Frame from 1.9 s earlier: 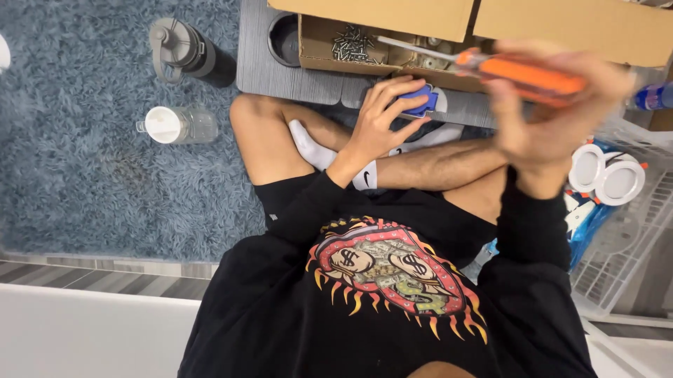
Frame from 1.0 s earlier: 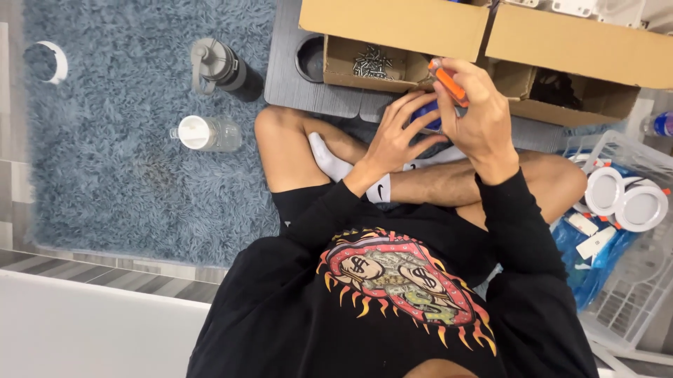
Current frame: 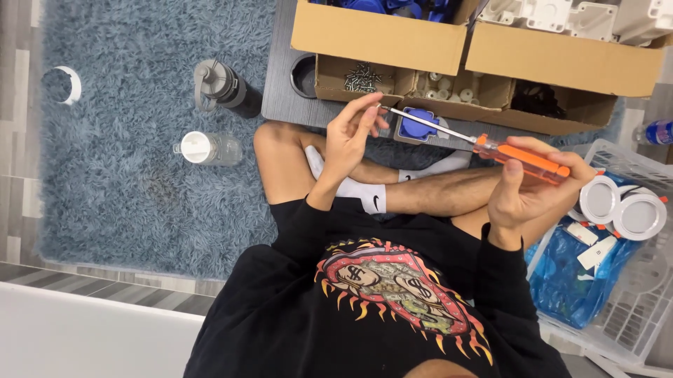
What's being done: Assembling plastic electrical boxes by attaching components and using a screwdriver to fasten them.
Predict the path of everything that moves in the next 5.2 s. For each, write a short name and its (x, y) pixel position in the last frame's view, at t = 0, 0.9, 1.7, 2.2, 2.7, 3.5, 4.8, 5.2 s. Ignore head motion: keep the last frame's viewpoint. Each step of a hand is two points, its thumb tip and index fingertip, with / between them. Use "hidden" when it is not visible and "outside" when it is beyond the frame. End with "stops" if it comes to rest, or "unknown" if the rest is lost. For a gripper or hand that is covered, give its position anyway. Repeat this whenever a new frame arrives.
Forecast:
orange-handled screwdriver: (488, 147) (492, 155) (540, 138) (516, 126) (484, 122) (467, 118) stops
small metal screw: (380, 106) (376, 118) (401, 137) (434, 140) (429, 141) (415, 143) hidden hidden
left hand: (374, 110)/(381, 94) (372, 120)/(377, 118) (391, 136)/(400, 127) (429, 149)/(425, 129) (428, 146)/(424, 131) (424, 143)/(419, 126) stops
right hand: (517, 159)/(554, 158) (523, 164)/(556, 161) (578, 136)/(646, 123) (550, 120)/(602, 109) (499, 120)/(548, 97) (481, 120)/(495, 63) (452, 117)/(487, 75) (449, 115)/(492, 66)

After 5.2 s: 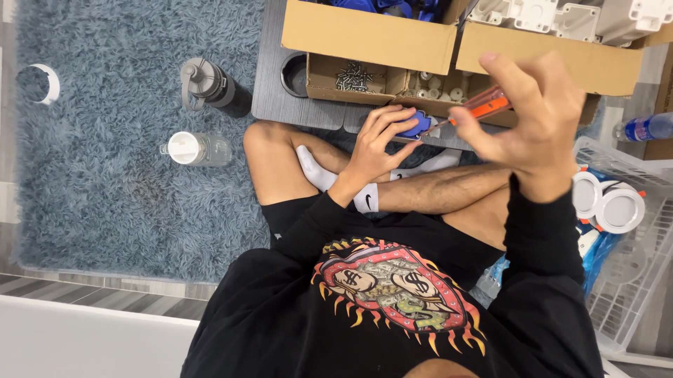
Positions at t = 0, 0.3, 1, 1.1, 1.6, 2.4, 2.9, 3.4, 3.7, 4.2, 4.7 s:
orange-handled screwdriver: (470, 112) (470, 110) (466, 106) (467, 108) (468, 105) (460, 108) (459, 111) (457, 119) (457, 118) (465, 115) (461, 109)
right hand: (451, 109)/(495, 59) (473, 120)/(488, 63) (455, 107)/(483, 53) (474, 113)/(484, 49) (439, 104)/(481, 67) (450, 115)/(473, 72) (458, 116)/(480, 64) (444, 122)/(485, 76) (457, 125)/(483, 75) (455, 115)/(506, 77) (472, 118)/(515, 108)

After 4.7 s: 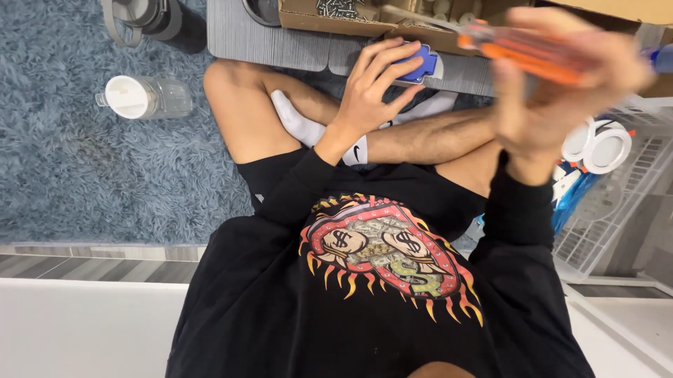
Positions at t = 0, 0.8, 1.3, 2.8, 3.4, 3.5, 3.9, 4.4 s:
orange-handled screwdriver: (492, 40) (446, 10) (488, 55) (476, 132) (467, 120) (466, 115) (433, 124) (402, 92)
small metal screw: hidden hidden outside (367, 90) (364, 95) (365, 98) hidden hidden
left hand: (423, 81)/(420, 60) (426, 90)/(421, 60) (366, 74)/(362, 52) (354, 93)/(356, 86) (353, 96)/(353, 87) (355, 99)/(353, 89) (405, 135)/(402, 104) (402, 114)/(396, 74)
right hand: (505, 53)/(573, 38) (443, 24)/(477, 13) (503, 75)/(552, 76) (501, 148)/(532, 145) (498, 129)/(526, 121) (499, 122)/(523, 113) (457, 118)/(507, 91) (432, 109)/(461, 61)

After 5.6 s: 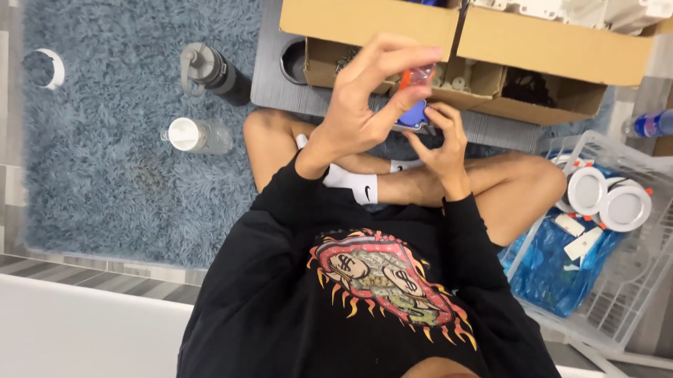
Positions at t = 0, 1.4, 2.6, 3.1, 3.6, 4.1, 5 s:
orange-handled screwdriver: (414, 81) (416, 85) (412, 94) (413, 96) (417, 96) (425, 96) (427, 87)
left hand: (425, 92)/(434, 56) (426, 98)/(441, 55) (429, 100)/(441, 55) (430, 102)/(441, 58) (435, 104)/(447, 60) (430, 101)/(452, 64) (433, 95)/(452, 59)

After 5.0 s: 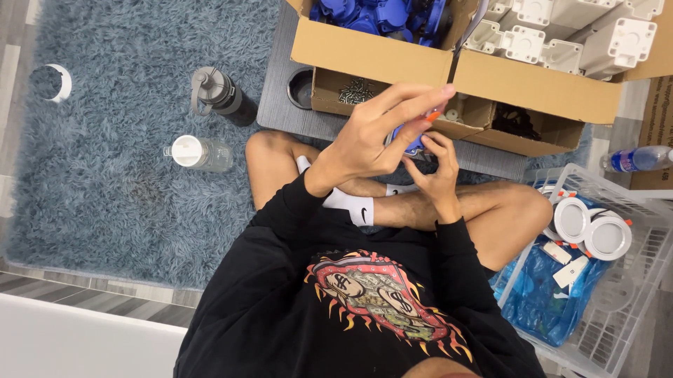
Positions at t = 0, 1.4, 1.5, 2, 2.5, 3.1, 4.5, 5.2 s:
orange-handled screwdriver: (430, 117) (430, 120) (419, 125) (425, 119) (420, 115) (342, 86) (332, 141) (317, 141)
left hand: (435, 124)/(452, 93) (429, 128)/(455, 96) (432, 130)/(450, 96) (432, 126)/(444, 93) (422, 120)/(443, 88) (350, 96)/(322, 80) (335, 161)/(271, 147) (314, 161)/(243, 147)
right hand: (403, 156)/(423, 137) (404, 155)/(424, 137) (405, 156)/(423, 138) (409, 156)/(424, 143) (409, 156)/(426, 146) (405, 155)/(425, 139) (417, 152)/(430, 128) (414, 128)/(418, 120)

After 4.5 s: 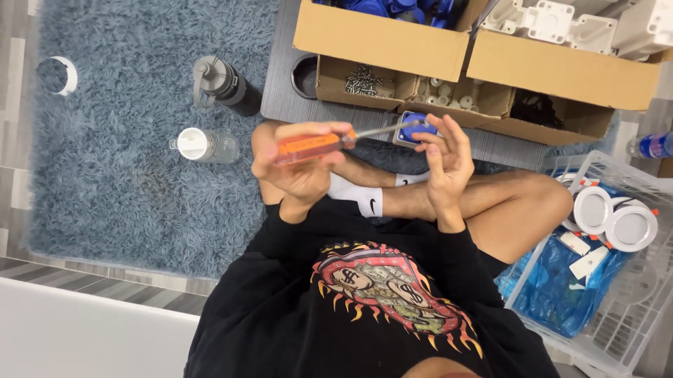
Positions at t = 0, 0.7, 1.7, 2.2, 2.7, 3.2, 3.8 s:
orange-handled screwdriver: (339, 140) (322, 139) (314, 131) (324, 136) (324, 138) (315, 115) (337, 102)
small metal screw: (426, 123) (429, 119) (408, 120) (416, 134) (419, 144) (384, 120) (385, 123)
left hand: (342, 160)/(274, 148) (320, 160)/(245, 148) (300, 143)/(222, 128) (314, 146)/(243, 124) (313, 145)/(242, 118) (319, 118)/(246, 91) (348, 109)/(302, 75)
right hand: (429, 144)/(444, 119) (427, 119)/(430, 110) (409, 124)/(407, 111) (417, 138)/(418, 127) (408, 154)/(427, 128) (395, 136)/(399, 135) (405, 138)/(410, 149)

